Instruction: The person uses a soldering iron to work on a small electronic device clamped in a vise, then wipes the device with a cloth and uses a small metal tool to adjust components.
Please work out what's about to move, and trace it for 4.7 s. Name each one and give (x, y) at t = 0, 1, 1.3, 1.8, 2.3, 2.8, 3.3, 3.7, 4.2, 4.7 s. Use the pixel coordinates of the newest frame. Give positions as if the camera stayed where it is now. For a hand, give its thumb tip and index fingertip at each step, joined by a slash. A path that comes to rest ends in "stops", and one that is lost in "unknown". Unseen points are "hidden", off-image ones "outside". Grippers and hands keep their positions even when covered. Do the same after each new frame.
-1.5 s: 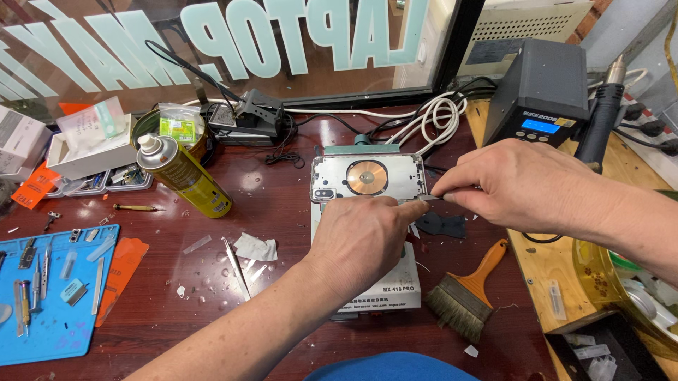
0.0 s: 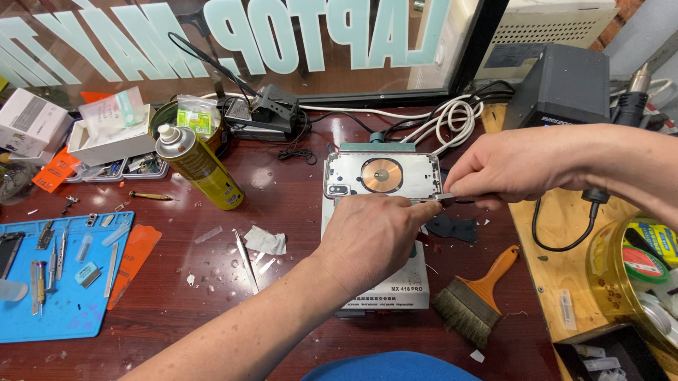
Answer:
metal craft knife with flat blade: (449, 197) (448, 199) (460, 201) (433, 200) stops
right hand: (446, 198)/(471, 219) (443, 199)/(473, 220) (442, 200)/(469, 220) (438, 199)/(456, 220) (439, 199)/(455, 219) (439, 199)/(457, 220) (436, 200)/(454, 221) (438, 201)/(460, 222) stops

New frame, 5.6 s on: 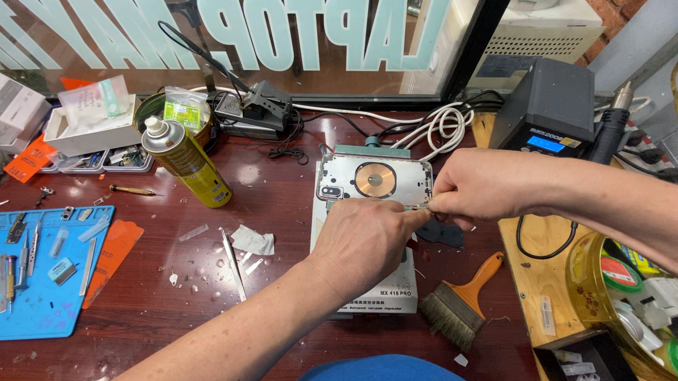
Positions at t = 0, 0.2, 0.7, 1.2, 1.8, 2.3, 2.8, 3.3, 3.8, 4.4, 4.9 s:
metal craft knife with flat blade: (424, 206) (423, 206) (420, 207) (514, 210) (511, 228) (454, 188) (463, 190) (456, 192) (440, 204) (446, 194) (430, 207)
left hand: (398, 231)/(424, 216) (398, 231)/(423, 216) (397, 230)/(422, 215) (410, 221)/(421, 203) (416, 219)/(416, 207) (394, 182)/(400, 177) (427, 219)/(449, 189) (417, 217)/(443, 168) (338, 175)/(345, 164) (410, 216)/(414, 202) (316, 176)/(316, 158)
right hand: (431, 210)/(466, 230) (431, 208)/(460, 225) (425, 207)/(459, 228) (443, 191)/(452, 216) (480, 186)/(463, 176) (460, 190)/(456, 191) (467, 188)/(464, 195) (464, 195)/(458, 196) (452, 207)/(439, 194) (453, 198)/(446, 189) (445, 209)/(433, 203)

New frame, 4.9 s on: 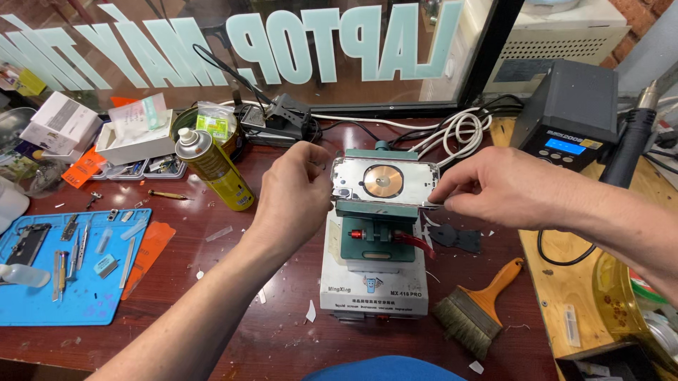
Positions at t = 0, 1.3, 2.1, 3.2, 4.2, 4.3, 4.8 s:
metal craft knife with flat blade: (432, 205) (434, 204) (572, 185) (433, 202) (428, 206) stops
left hand: (322, 176)/(322, 159) (409, 220)/(349, 148) stops
right hand: (446, 207)/(436, 202) (452, 204)/(443, 200) (437, 208)/(432, 200) (434, 202)/(452, 208) stops

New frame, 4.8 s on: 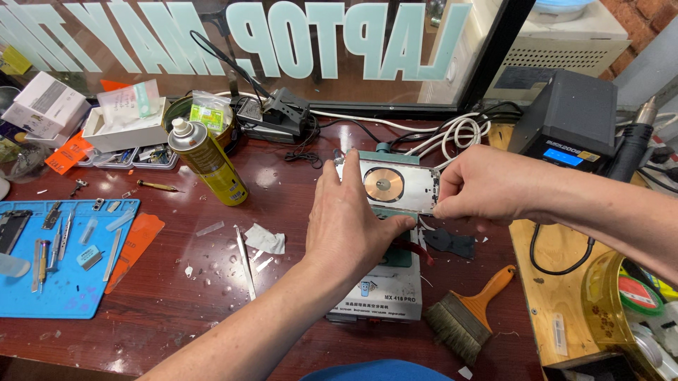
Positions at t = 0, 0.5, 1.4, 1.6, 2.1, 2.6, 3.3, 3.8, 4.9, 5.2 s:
metal craft knife with flat blade: (428, 215) (428, 213) (521, 197) (521, 191) (206, 192) (152, 211) hidden hidden (47, 249) (47, 249)
white tissue wipe: (265, 239) (265, 239) (265, 239) (265, 239) (280, 219) (288, 208) (127, 135) (148, 126) (384, 205) (455, 216)
left hand: (409, 225)/(352, 148) (408, 228)/(351, 148) (418, 228)/(426, 187) (401, 211)/(396, 201) (245, 193)/(266, 196) (170, 228)/(167, 216) (170, 153)/(151, 123) (159, 159)/(136, 124) (344, 220)/(334, 154) (344, 221)/(332, 153)
right hand: (433, 214)/(453, 221) (430, 214)/(449, 220) (457, 168)/(471, 181) (464, 150)/(461, 150) (253, 160)/(265, 152) (291, 214)/(302, 212) (134, 133)/(128, 125) (153, 127)/(150, 120) (386, 195)/(387, 187) (443, 206)/(443, 197)

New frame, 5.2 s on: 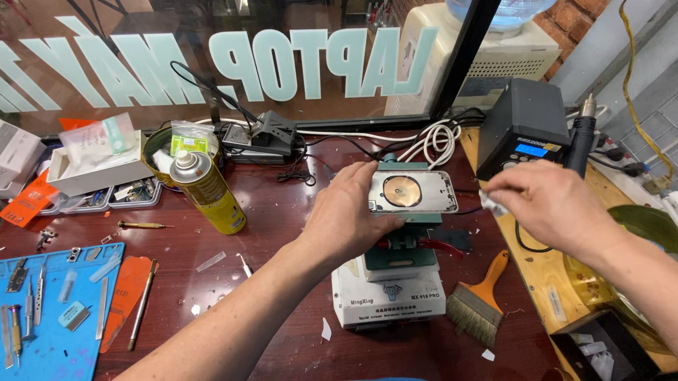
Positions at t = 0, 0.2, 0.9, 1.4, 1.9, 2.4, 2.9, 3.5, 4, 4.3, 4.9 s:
white tissue wipe: (492, 201) (419, 211) (437, 193) (451, 169) (444, 172) (454, 208) (464, 198) (451, 191) (388, 177) (372, 172) (378, 204)
left hand: (400, 222)/(372, 160) (397, 220)/(370, 158) (396, 225)/(373, 169) (403, 224)/(377, 163) (400, 224)/(375, 171) (398, 223)/(372, 166) (400, 221)/(375, 167) (401, 220)/(372, 150) (345, 195)/(331, 179) (335, 206)/(334, 187) (343, 200)/(339, 187)
right hand: (483, 194)/(480, 186) (432, 203)/(427, 194) (452, 180)/(448, 172) (460, 168)/(464, 162) (443, 171)/(444, 168) (459, 208)/(454, 203) (468, 196)/(463, 192) (432, 179)/(427, 173) (390, 173)/(391, 169) (371, 174)/(371, 170) (384, 209)/(385, 204)

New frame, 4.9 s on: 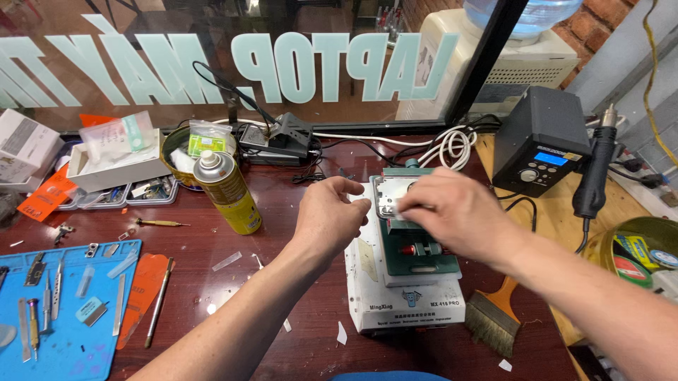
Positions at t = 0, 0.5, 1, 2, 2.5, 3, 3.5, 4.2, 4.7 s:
metal craft knife with flat blade: (159, 302) (159, 302) (159, 302) (159, 302) (159, 302) (159, 302) (159, 302) (192, 257) (168, 276)
white tissue wipe: (399, 211) (501, 200) (417, 203) (484, 182) (470, 176) (516, 172) (456, 149) (223, 294) (204, 297)
left hand: (364, 204)/(359, 192) (364, 202)/(357, 190) (365, 197)/(364, 196) (369, 199)/(363, 192) (365, 187)/(370, 181) (380, 178)/(375, 186) (338, 183)/(339, 200) (217, 265)/(212, 266) (179, 270)/(173, 275)
right hand: (405, 216)/(407, 211) (487, 193)/(488, 189) (425, 199)/(424, 197) (494, 178)/(496, 179) (473, 174)/(474, 171) (522, 166)/(524, 162) (470, 134)/(466, 122) (303, 295)/(301, 296) (278, 280)/(273, 278)

